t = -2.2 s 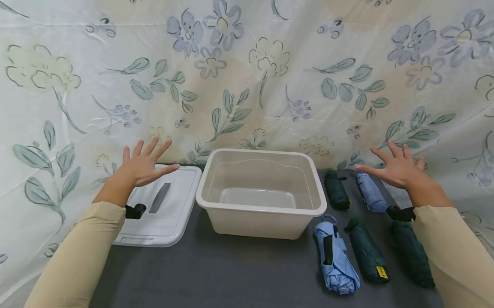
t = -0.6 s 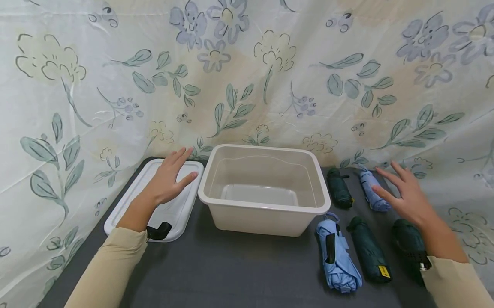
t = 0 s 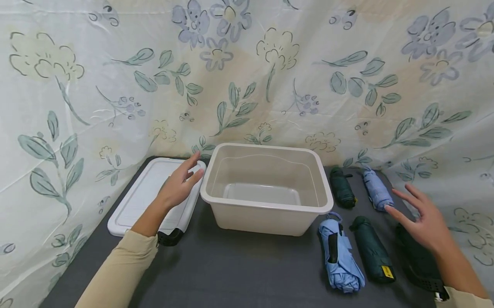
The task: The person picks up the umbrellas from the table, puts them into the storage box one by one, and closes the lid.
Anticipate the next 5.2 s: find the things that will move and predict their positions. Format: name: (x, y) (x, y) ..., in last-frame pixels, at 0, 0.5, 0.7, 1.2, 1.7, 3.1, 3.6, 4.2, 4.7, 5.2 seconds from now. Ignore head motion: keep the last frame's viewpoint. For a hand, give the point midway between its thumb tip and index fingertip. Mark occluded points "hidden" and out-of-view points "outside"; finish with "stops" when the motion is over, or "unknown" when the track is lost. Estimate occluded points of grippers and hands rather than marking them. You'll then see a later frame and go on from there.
dark green folded umbrella without sleeve: (418, 254) (418, 254) (418, 254) (418, 254) (418, 254) (421, 253) (420, 252) (421, 252) (420, 251) (417, 242)
left hand: (203, 161) (208, 162) (209, 160) (211, 161) stops
right hand: (395, 200) (403, 214) (406, 217) (412, 222) (415, 227) (412, 237) (410, 241) (412, 240) (411, 236) (408, 226)

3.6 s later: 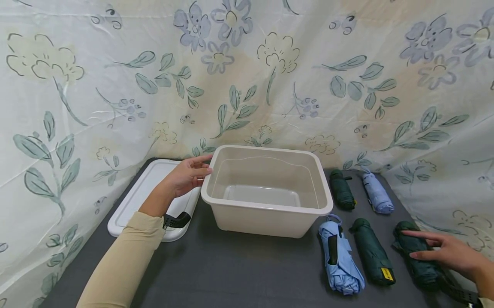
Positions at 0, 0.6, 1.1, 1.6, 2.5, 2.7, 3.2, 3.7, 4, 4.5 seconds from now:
dark green folded umbrella without sleeve: (418, 254) (418, 254) (417, 252) (414, 243) (389, 208) (384, 202) (367, 185) (346, 175) (337, 173) (321, 168)
right hand: (408, 243) (410, 242) (409, 238) (406, 228) (386, 197) (380, 190) (364, 171) (344, 158) (334, 154) (318, 154)

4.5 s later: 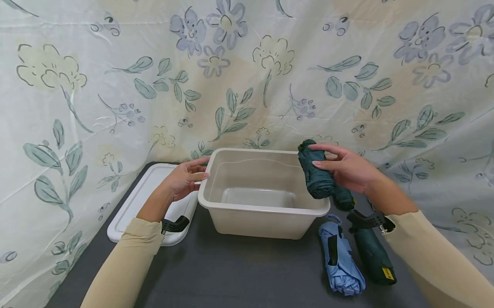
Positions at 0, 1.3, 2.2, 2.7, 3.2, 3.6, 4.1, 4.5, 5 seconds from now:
dark green folded umbrella without sleeve: (316, 169) (277, 167) (254, 177) (246, 184) (240, 189) (236, 192) (229, 195) stops
right hand: (314, 155) (273, 156) (249, 169) (240, 179) (234, 186) (230, 190) (234, 184) (243, 173) (269, 159)

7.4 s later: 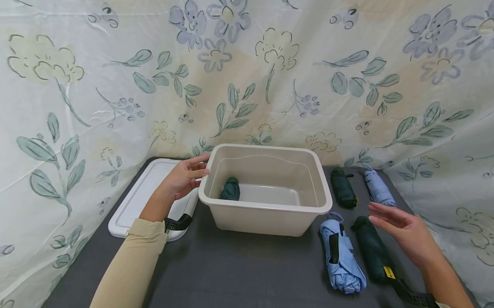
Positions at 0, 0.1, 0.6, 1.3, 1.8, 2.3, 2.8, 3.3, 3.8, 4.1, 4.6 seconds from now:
dark green umbrella with yellow tag: (374, 249) (374, 249) (374, 249) (374, 249) (376, 260) (374, 259) (375, 255) (374, 252) (373, 251) (374, 251) (373, 242)
right hand: (373, 211) (375, 214) (373, 228) (370, 240) (368, 243) (364, 244) (364, 244) (366, 243) (368, 240) (368, 238) (367, 229)

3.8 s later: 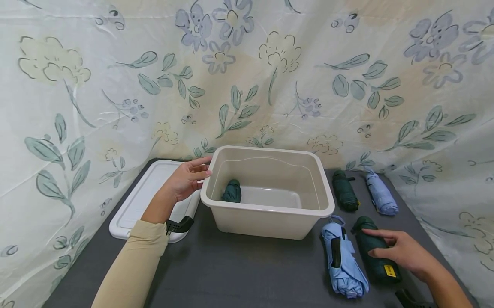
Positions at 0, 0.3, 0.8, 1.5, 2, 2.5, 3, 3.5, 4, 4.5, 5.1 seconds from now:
dark green umbrella with yellow tag: (376, 250) (376, 248) (376, 239) (375, 220) (371, 209) (356, 196) (336, 182) (310, 173) (286, 169) (269, 171) (257, 178)
right hand: (370, 242) (369, 239) (368, 230) (367, 213) (363, 200) (350, 186) (330, 172) (305, 164) (281, 159) (263, 164) (252, 172)

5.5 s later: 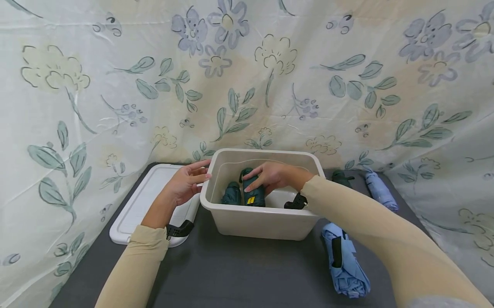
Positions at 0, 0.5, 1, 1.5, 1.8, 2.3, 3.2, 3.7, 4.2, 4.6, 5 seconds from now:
dark green umbrella with yellow tag: (252, 189) (252, 192) (247, 198) stops
right hand: (246, 185) (246, 190) (252, 188) (258, 176) (263, 175) (274, 176) (332, 186) (350, 210) (341, 241) (339, 246) (335, 250)

